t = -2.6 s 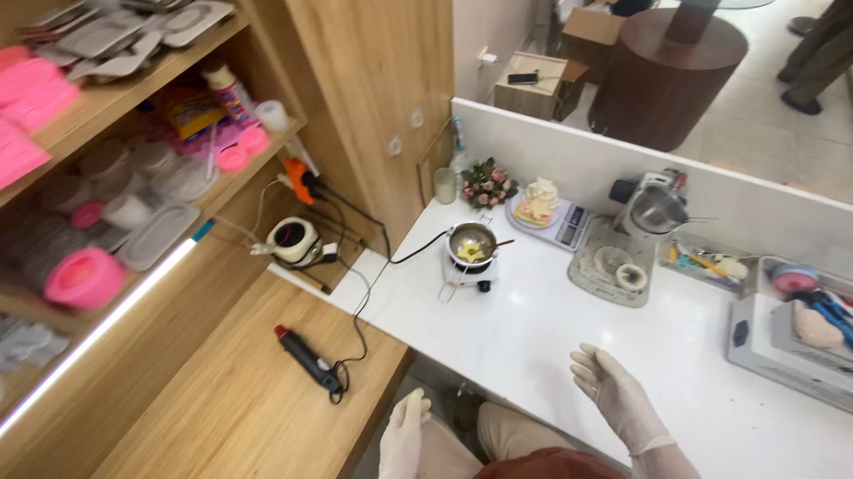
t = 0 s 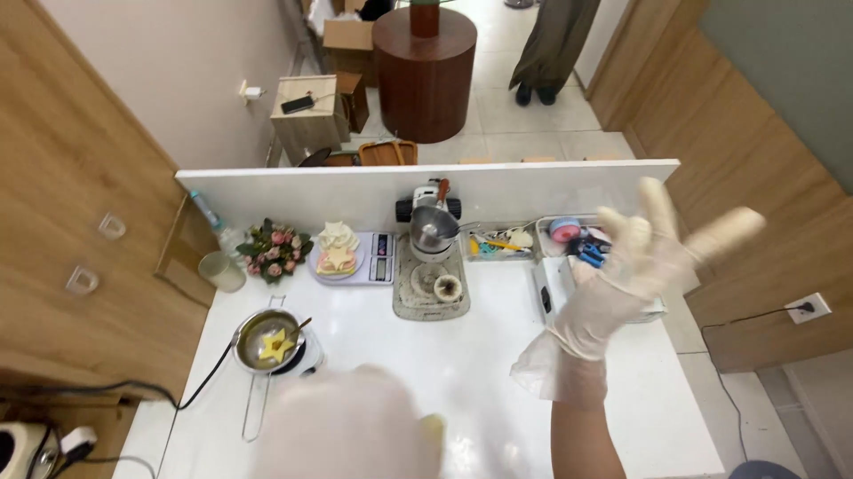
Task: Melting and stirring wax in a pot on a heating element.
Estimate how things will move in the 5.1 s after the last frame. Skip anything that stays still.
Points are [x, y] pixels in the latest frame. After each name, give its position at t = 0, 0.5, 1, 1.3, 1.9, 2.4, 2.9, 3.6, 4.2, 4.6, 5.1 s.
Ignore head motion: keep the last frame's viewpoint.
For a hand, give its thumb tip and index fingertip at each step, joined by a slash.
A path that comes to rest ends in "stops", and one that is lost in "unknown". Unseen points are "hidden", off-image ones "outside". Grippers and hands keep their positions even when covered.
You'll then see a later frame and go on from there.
steel melting pot with wire handle: [268, 341] [268, 341] [268, 341] [268, 341] [268, 341] [268, 341] [268, 341] [293, 321] [303, 334] [304, 333] [310, 338]
right hand: [632, 238]/[731, 230] [640, 285]/[626, 245] [441, 422]/[430, 404] [421, 432]/[416, 411] [379, 376]/[378, 371] [329, 356]/[347, 341] [326, 347]/[333, 347] [327, 346]/[333, 337] [329, 349]/[333, 345] [331, 347]/[332, 343] [342, 350]/[338, 352]

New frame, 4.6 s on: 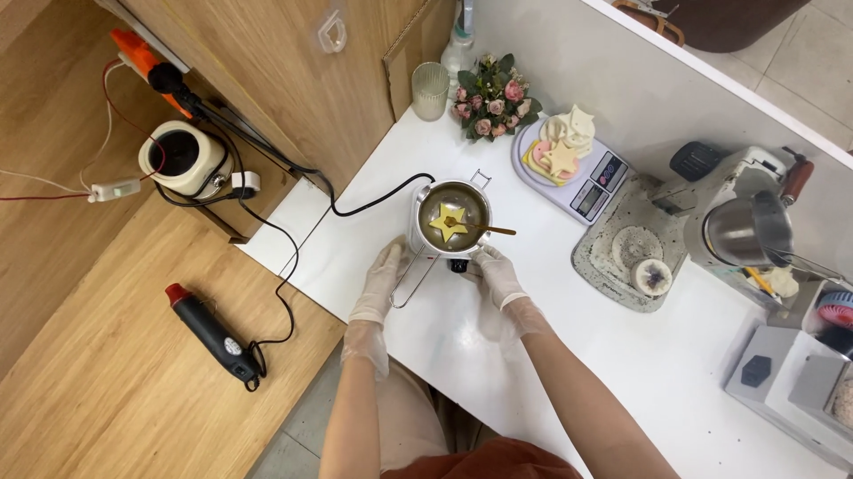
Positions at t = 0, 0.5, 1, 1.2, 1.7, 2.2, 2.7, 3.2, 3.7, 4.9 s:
steel melting pot with wire handle: [453, 217] [455, 225] [463, 276] [467, 289] [471, 295] [478, 303] [478, 303] [485, 323] [484, 318] [473, 320]
small white electric hot plate: [444, 249] [448, 252] [456, 307] [459, 323] [464, 328] [458, 341] stops
small gold stirring spoon: [489, 228] [489, 228] [489, 228] [489, 228] [489, 228] [489, 228] [489, 228] [517, 340] [485, 355] [494, 335]
yellow star-shaped wax piece: [449, 222] [449, 222] [449, 222] [449, 222] [449, 222] [449, 222] [449, 222] [449, 222] [473, 335] [477, 319]
left hand: [397, 248]/[404, 240] [423, 249]/[414, 232] [431, 305]/[423, 283] [434, 322]/[425, 300] [431, 324]/[427, 307] [374, 335]/[383, 324] [412, 339]/[408, 331] [454, 385]/[468, 384] [448, 365]/[468, 402] [438, 369]/[459, 398]
right hand: [475, 250]/[472, 243] [479, 257]/[470, 253] [488, 306]/[478, 300] [492, 322]/[483, 316] [509, 339]/[496, 334] [577, 332]/[561, 316] [582, 319]/[568, 308] [530, 321]/[530, 316] [496, 341]/[487, 339] [499, 325]/[490, 326]

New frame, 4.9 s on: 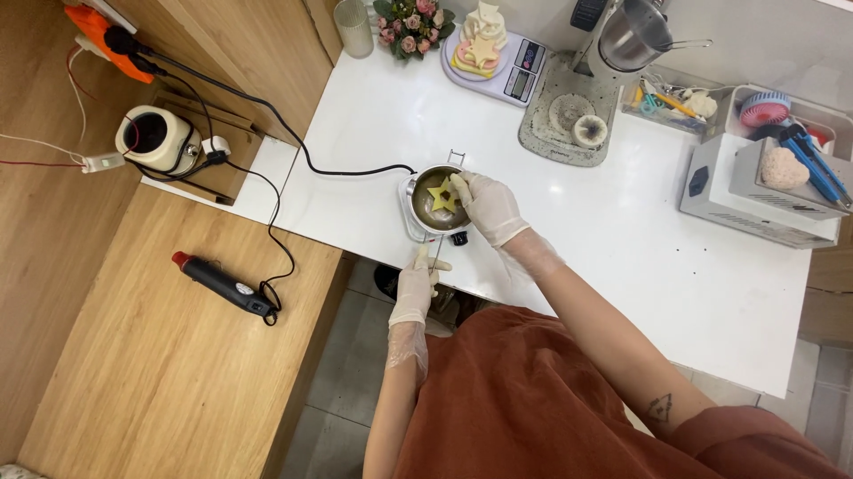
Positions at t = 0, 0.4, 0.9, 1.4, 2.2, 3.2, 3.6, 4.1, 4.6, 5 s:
small gold stirring spoon: [454, 190] [455, 195] [451, 190] [455, 191] [451, 190] [448, 192] [449, 191] [441, 195] [444, 195] [431, 200]
yellow star-shaped wax piece: [444, 197] [447, 205] [444, 206] [443, 205] [445, 208] [445, 210] [446, 211] [439, 210] [443, 210] [430, 214]
right hand: [455, 178]/[452, 189] [449, 179]/[451, 191] [453, 172]/[454, 186] [449, 180]/[457, 195] [440, 178]/[446, 188] [436, 184]/[442, 185] [432, 182]/[439, 186] [429, 182]/[433, 183] [433, 182]/[439, 188] [422, 184]/[429, 188]

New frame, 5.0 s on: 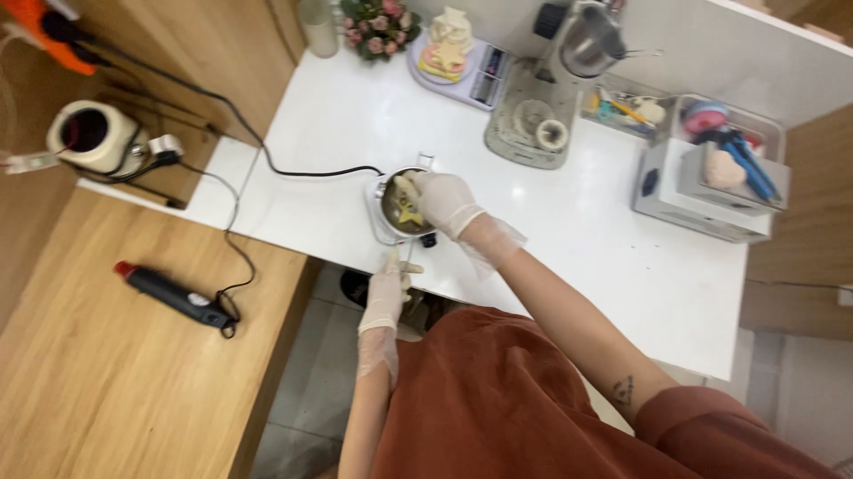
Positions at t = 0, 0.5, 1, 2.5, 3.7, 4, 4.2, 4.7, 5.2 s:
steel melting pot with wire handle: [409, 202] [431, 197] [423, 198] [425, 196] [423, 202] [424, 200] [425, 204] [425, 195] [424, 194]
small gold stirring spoon: [409, 197] [428, 192] [426, 195] [439, 189] [434, 196] [436, 192] [433, 197] [444, 188] [438, 189]
yellow star-shaped wax piece: [409, 210] [429, 207] [423, 206] [425, 198] [422, 204] [425, 203] [426, 205] [430, 194] [422, 193]
left hand: [398, 251]/[424, 272] [414, 245]/[440, 266] [408, 245]/[434, 267] [405, 244]/[432, 265] [405, 250]/[431, 269] [405, 248]/[431, 269] [408, 251]/[433, 271] [406, 243]/[432, 264] [408, 242]/[432, 260]
right hand: [401, 179]/[408, 184] [422, 178]/[431, 182] [416, 177]/[426, 184] [441, 174]/[446, 187] [436, 180]/[440, 193] [437, 182]/[441, 188] [435, 188]/[443, 199] [446, 179]/[451, 190] [441, 182]/[446, 189]

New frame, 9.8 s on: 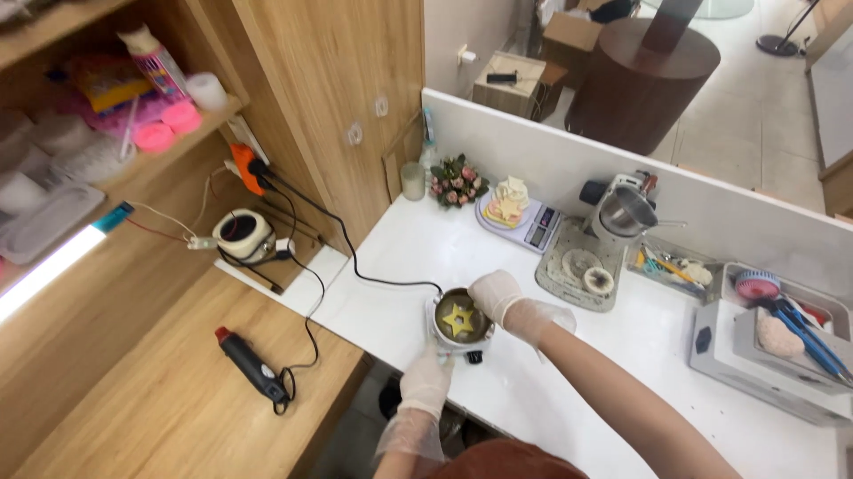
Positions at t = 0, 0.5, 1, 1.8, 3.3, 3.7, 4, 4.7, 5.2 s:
left hand: [452, 360]/[432, 335] [450, 355]/[439, 318] [454, 354]/[441, 325] [455, 365]/[442, 336] stops
right hand: [484, 300]/[484, 300] [482, 306]/[483, 303] [488, 309]/[487, 308] [491, 321]/[493, 319] [482, 322]/[481, 320] stops

